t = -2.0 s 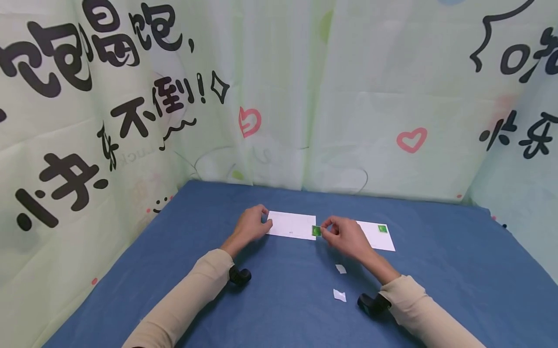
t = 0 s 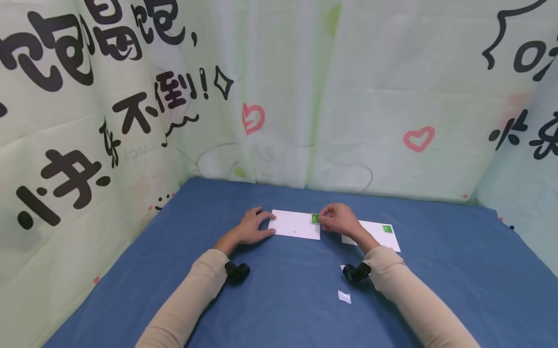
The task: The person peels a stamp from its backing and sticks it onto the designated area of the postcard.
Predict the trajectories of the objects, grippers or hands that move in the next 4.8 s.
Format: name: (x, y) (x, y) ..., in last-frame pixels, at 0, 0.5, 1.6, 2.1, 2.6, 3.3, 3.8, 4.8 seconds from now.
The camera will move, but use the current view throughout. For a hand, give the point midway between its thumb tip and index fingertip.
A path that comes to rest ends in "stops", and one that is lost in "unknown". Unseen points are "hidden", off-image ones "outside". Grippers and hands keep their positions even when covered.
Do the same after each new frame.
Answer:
right hand: (326, 218) (325, 219) (325, 215) (325, 215) (316, 222) (314, 224) (314, 228) (315, 230)

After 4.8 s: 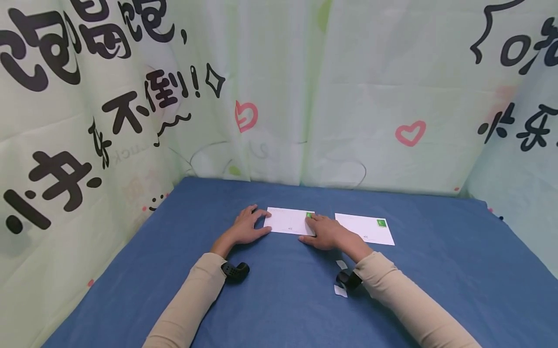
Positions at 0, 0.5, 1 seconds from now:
right hand: (310, 226) (311, 229) (310, 242)

